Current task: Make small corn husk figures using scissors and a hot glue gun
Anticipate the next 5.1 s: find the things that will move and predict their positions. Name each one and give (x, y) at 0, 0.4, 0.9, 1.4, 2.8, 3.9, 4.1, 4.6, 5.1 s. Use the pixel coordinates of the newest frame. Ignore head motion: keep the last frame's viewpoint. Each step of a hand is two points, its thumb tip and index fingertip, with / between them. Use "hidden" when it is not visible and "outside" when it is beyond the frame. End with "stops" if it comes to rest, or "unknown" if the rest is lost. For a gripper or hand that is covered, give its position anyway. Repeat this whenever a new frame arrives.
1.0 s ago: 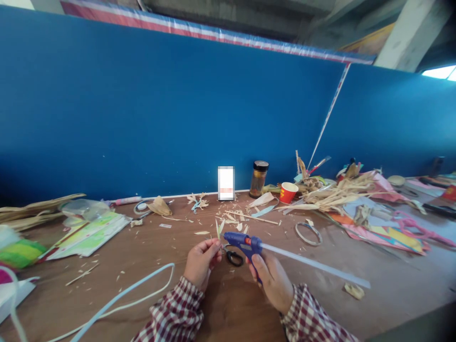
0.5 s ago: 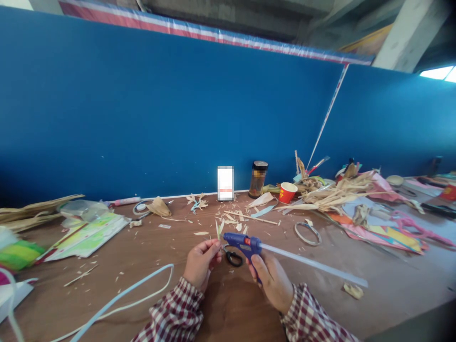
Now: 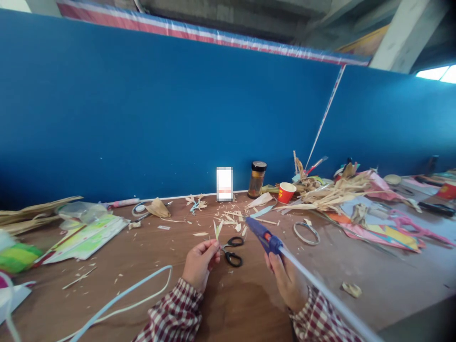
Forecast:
blue hot glue gun: (266, 238) (316, 244) stops
small corn husk figure: (217, 235) (211, 232) (202, 229) (181, 224) (216, 236) stops
left hand: (219, 243)/(218, 243) (215, 241)/(212, 240) (208, 237)/(204, 236) (188, 230)/(184, 230) (219, 243)/(217, 240) stops
right hand: (273, 252)/(265, 252) (320, 252)/(322, 248) (261, 244)/(256, 246) (218, 226)/(215, 229) (220, 230)/(221, 233) (218, 233)/(220, 234) (218, 233)/(220, 235) (214, 238)/(216, 238) (214, 239)/(216, 241)

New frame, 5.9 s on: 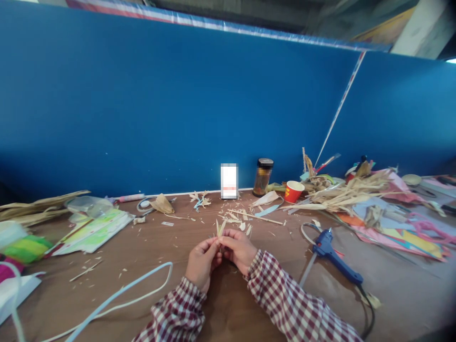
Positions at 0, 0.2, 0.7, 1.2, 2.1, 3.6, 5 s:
left hand: (223, 241)/(221, 238) (218, 237)/(217, 236) (220, 238)/(220, 238) (223, 239)/(223, 240) (221, 239)/(220, 239) (218, 237)/(218, 238) (210, 233)/(211, 229)
right hand: (219, 239)/(219, 238) (221, 236)/(221, 226) (225, 227)/(225, 226) (225, 230)/(228, 223) (222, 232)/(226, 224) (222, 233)/(217, 233) (221, 236)/(221, 238)

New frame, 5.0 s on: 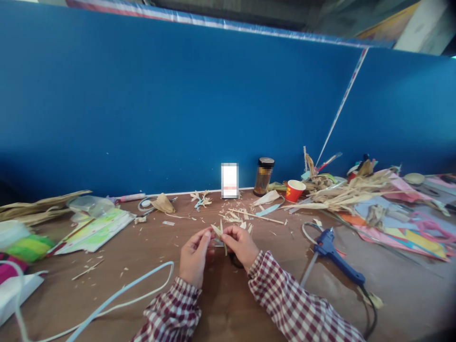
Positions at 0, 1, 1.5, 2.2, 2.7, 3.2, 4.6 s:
left hand: (211, 232)/(211, 228) (210, 233)/(211, 228) (219, 239)/(219, 237) stops
right hand: (221, 235)/(222, 237) (223, 236)/(223, 238) (223, 235)/(223, 237) (222, 236)/(224, 236) (221, 237)/(221, 237) (219, 237)/(220, 236) (224, 241)/(226, 227)

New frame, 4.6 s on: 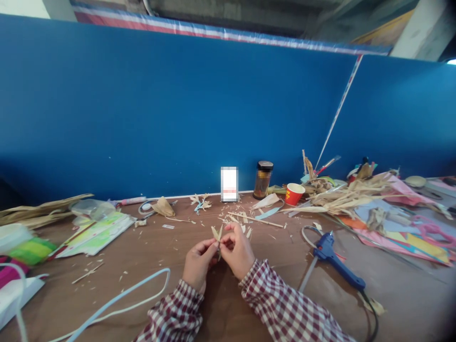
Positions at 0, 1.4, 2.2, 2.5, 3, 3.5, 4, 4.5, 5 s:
left hand: (219, 243)/(218, 241) (222, 250)/(222, 241) (217, 241)/(216, 239) (216, 243)/(216, 238) (219, 246)/(221, 238) (222, 247)/(224, 237) (222, 248)/(225, 236) (213, 241)/(212, 232) (212, 243)/(213, 240)
right hand: (223, 244)/(225, 230) (221, 237)/(224, 246) (220, 240)/(218, 240) (220, 240)/(218, 242) (222, 238)/(220, 241) (226, 236)/(223, 240) (227, 234)/(224, 239) (222, 241)/(221, 242) (221, 243)/(219, 245)

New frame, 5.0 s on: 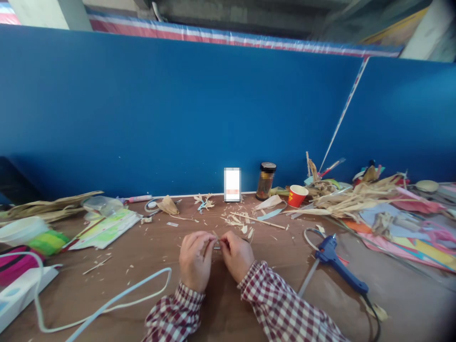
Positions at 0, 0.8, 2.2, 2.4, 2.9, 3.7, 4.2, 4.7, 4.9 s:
small corn husk figure: (217, 237) (218, 240) (219, 236) (218, 236) (223, 231) (211, 229) stops
left hand: (214, 241)/(215, 238) (216, 243)/(215, 231) (213, 243)/(216, 234) (213, 240)/(217, 232) (213, 239)/(208, 223) (215, 237)/(214, 234) stops
right hand: (223, 241)/(221, 244) (225, 240)/(225, 244) (225, 239)/(223, 242) (224, 241)/(222, 242) (224, 234)/(223, 236) (236, 223)/(232, 234) (221, 235)/(219, 244) (223, 235)/(220, 241) (248, 214)/(244, 214)

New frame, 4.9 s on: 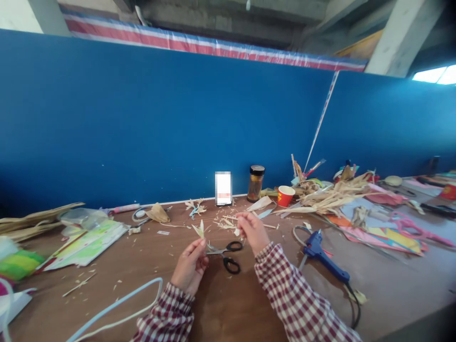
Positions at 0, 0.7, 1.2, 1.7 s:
small corn husk figure: (201, 234) (212, 240) (215, 241) (217, 242)
left hand: (206, 242)/(205, 240) (217, 248)/(214, 246) (220, 248)/(219, 248) (219, 250)/(221, 250)
right hand: (239, 217)/(236, 217) (217, 246)/(215, 245) (218, 246)/(218, 245) (219, 245)/(220, 247)

